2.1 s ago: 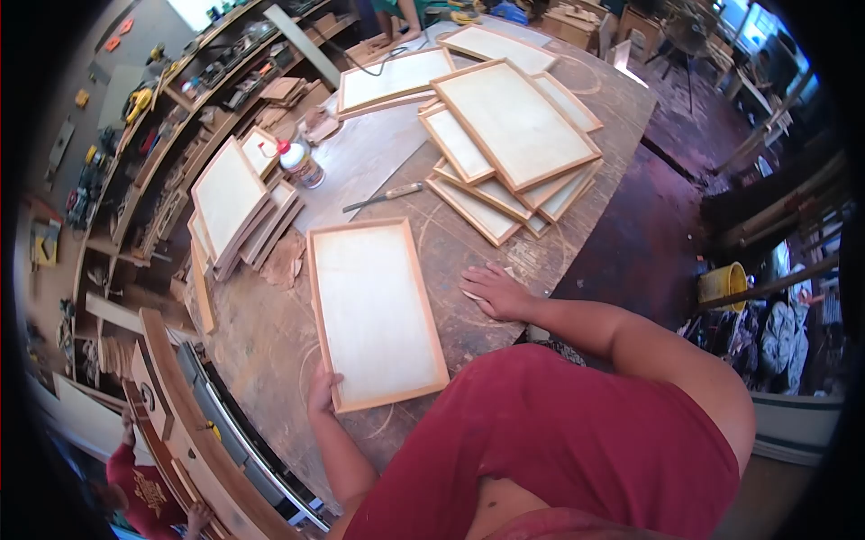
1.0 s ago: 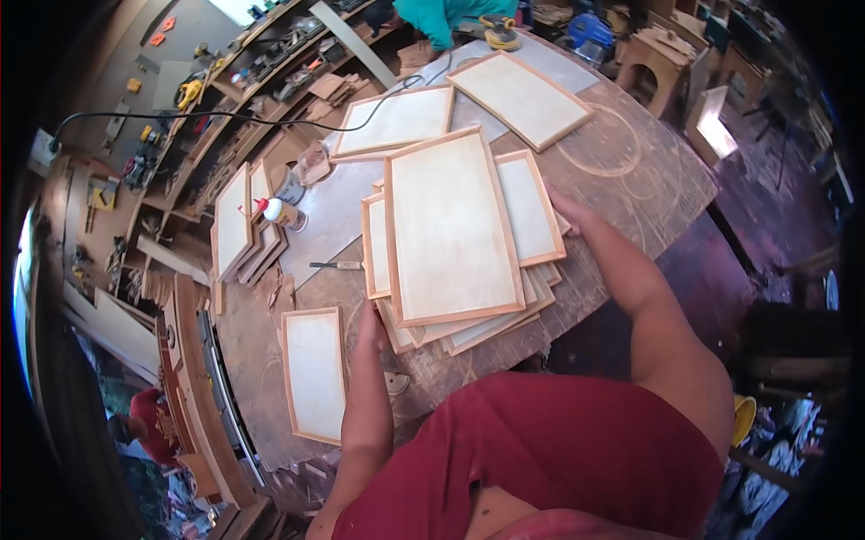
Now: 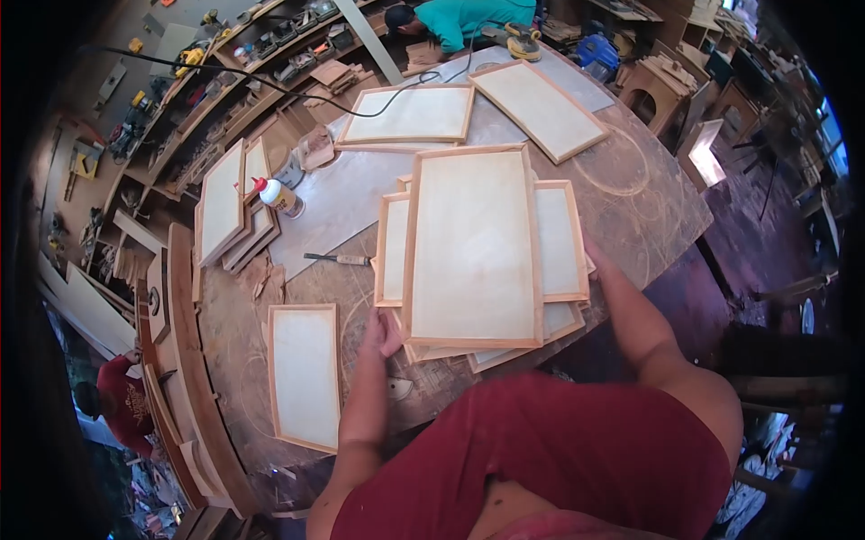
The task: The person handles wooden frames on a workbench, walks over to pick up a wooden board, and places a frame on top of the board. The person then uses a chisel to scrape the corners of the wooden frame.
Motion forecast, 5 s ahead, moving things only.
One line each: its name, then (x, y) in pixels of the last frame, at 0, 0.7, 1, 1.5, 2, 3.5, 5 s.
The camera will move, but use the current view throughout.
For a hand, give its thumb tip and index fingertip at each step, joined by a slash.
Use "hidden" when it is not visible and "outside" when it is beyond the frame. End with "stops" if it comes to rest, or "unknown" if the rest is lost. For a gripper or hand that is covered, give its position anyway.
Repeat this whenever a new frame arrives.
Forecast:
stack of wooden frames: (473, 251) (479, 258) (478, 257) (502, 250) (668, 237) (668, 203) (654, 224)
wooden frame with white panel: hidden hidden hidden hidden (488, 246) (472, 266) (437, 253)
left hand: (375, 297)/(403, 292) (366, 287)/(395, 285) (364, 296)/(397, 293) (377, 282)/(399, 268) (585, 225)/(598, 227) (418, 272)/(412, 276) (371, 268)/(377, 270)
right hand: (578, 210)/(548, 221) (584, 231)/(551, 240) (581, 228)/(548, 246) (603, 228)/(579, 237) (722, 246)/(706, 245) (700, 227)/(693, 233) (652, 342)/(655, 342)

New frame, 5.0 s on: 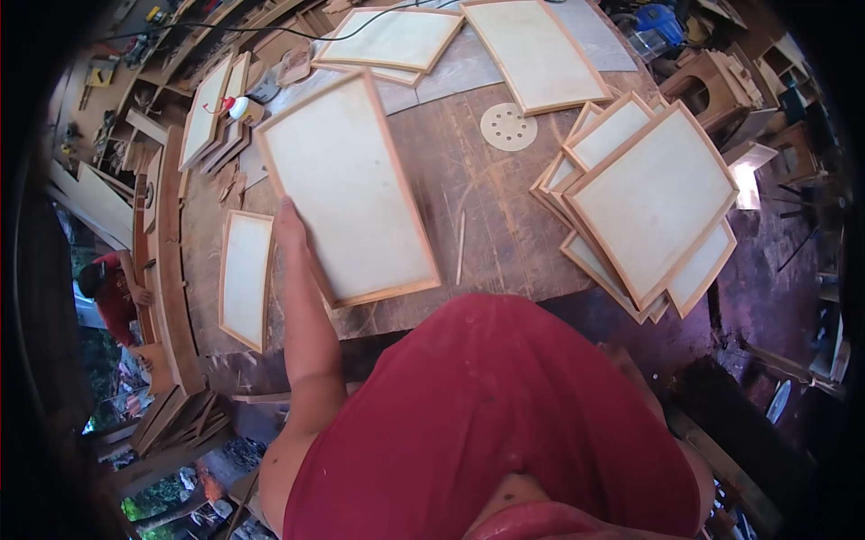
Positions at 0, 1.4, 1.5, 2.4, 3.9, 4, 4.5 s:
wooden frame with white panel: (349, 189) (672, 216) stops
folded sanding disc: (300, 301) (300, 301) (300, 301) (300, 301) (294, 300) (296, 300) (375, 240)
left hand: (282, 196)/(296, 196) (534, 230)/(551, 231) (482, 236)/(498, 228) (225, 283)/(223, 284) (218, 283)/(225, 286) (213, 285)/(221, 288) (205, 280)/(206, 287)
right hand: (593, 345)/(599, 347) (576, 315)/(573, 323) (567, 310)/(566, 318) (469, 305)/(479, 318) (302, 303)/(289, 288) (305, 301)/(291, 288) (377, 223)/(373, 214)

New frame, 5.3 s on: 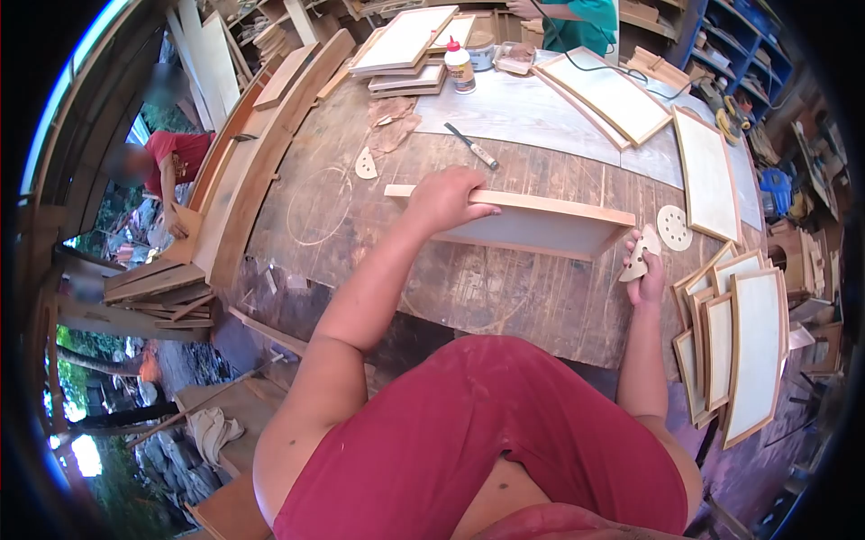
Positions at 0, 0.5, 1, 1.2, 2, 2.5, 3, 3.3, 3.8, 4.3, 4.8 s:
wooden frame with white panel: (514, 225) (497, 223) (489, 237) (484, 247) (531, 218) (556, 222) (555, 239) (553, 245) (526, 233) (503, 243) (537, 258)
folded sanding disc: (638, 259) (628, 254) (612, 266) (611, 265) (613, 258) (613, 259) (613, 258) (618, 263) (621, 274) stops
left hand: (495, 208)/(473, 191) (491, 203)/(477, 185) (493, 205)/(478, 183) (491, 210)/(476, 189) (500, 204)/(488, 184) (509, 205)/(501, 179) (507, 218)/(500, 196) (504, 215)/(499, 192) (495, 210)/(505, 170) (509, 181)/(497, 172) (568, 215)/(571, 195)
right hand: (644, 248)/(646, 225) (616, 254)/(625, 233) (603, 269)/(610, 247) (602, 268)/(609, 247) (607, 270)/(616, 250) (608, 271)/(616, 253) (608, 275)/(617, 256) (604, 286)/(626, 265) (569, 384)/(599, 378) (533, 473)/(547, 480) (557, 511)/(562, 512)

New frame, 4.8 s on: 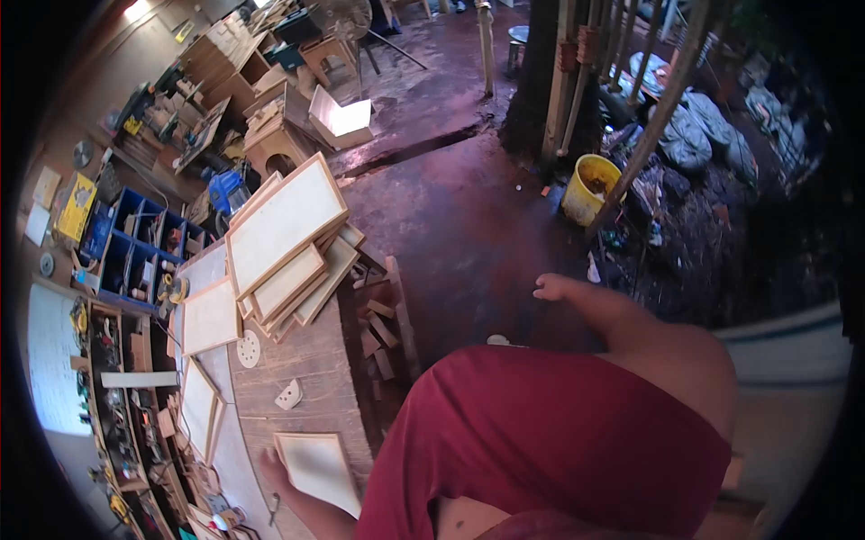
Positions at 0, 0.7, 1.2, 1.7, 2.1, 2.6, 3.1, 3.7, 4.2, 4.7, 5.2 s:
large brown wooden board: (297, 111) (297, 111) (297, 111) (297, 111) (297, 111) (297, 111) (293, 106) (305, 103) (307, 102) (311, 101) (316, 102)
left hand: (274, 447)/(262, 446) (284, 144)/(277, 138) (408, 88)/(408, 86) (380, 164)/(379, 174) (350, 153)/(351, 159) (288, 139)/(289, 144) (305, 122)/(309, 129) (291, 115)/(293, 122) (295, 116)/(298, 123) (295, 116)/(298, 121) (300, 120)/(308, 124)
right hand: (534, 294)/(536, 283) (579, 254)/(578, 256) (547, 158)/(551, 169) (518, 111)/(520, 107) (417, 74)/(423, 77) (367, 82)/(376, 80) (283, 104)/(279, 107) (301, 95)/(294, 100) stops

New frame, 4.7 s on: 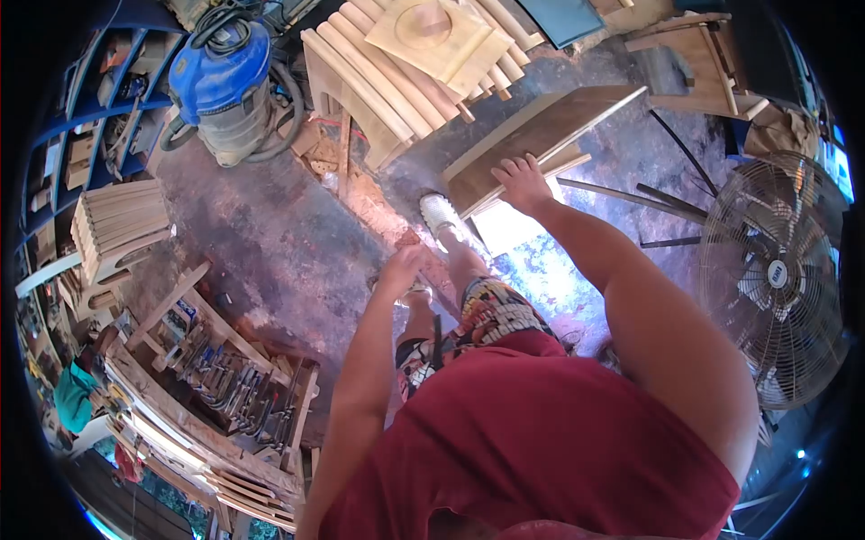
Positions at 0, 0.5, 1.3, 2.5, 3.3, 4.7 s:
large brown wooden board: (541, 146) (543, 150) (534, 142) (529, 154) (525, 150) (453, 212)
left hand: (423, 252)/(419, 245) (456, 171)/(454, 187) (464, 183)/(466, 184) (512, 238)/(507, 228) (495, 243)/(489, 216) (379, 275)/(382, 269)
right hand: (501, 193)/(497, 166) (502, 195)/(495, 161) (503, 214)/(509, 172) (496, 219)/(489, 205) (463, 197)/(465, 195) (447, 295)/(422, 274)

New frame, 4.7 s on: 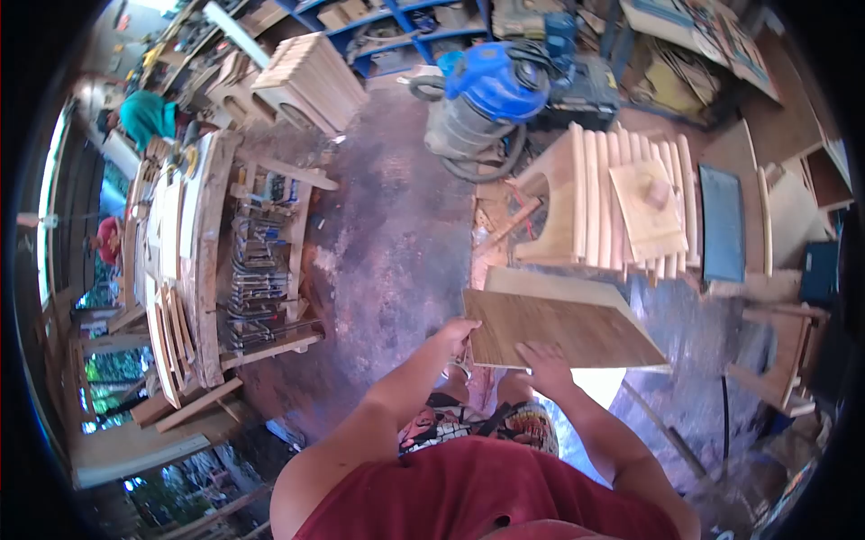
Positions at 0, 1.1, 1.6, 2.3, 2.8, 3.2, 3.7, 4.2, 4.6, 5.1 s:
large brown wooden board: (557, 331) (549, 321) (516, 289) (346, 404) (264, 452) (235, 476) (174, 449) (140, 422) (127, 397) (128, 369)
left hand: (481, 321)/(484, 320) (417, 348)/(417, 342) (371, 456)/(371, 456) (399, 479)/(402, 476) (337, 457)/(359, 446) (299, 478)/(314, 456) (226, 476)/(236, 464) (185, 440)/(184, 427) (163, 420)/(165, 408) (145, 402)/(145, 395)
right hand: (521, 373)/(521, 344) (581, 337)/(576, 322) (570, 306)/(567, 294) (335, 384)/(332, 370) (225, 469)/(226, 463) (201, 480)/(203, 478) (155, 440)/(159, 439) (135, 426)/(134, 421) (127, 405)/(125, 396) (133, 345)/(136, 344)

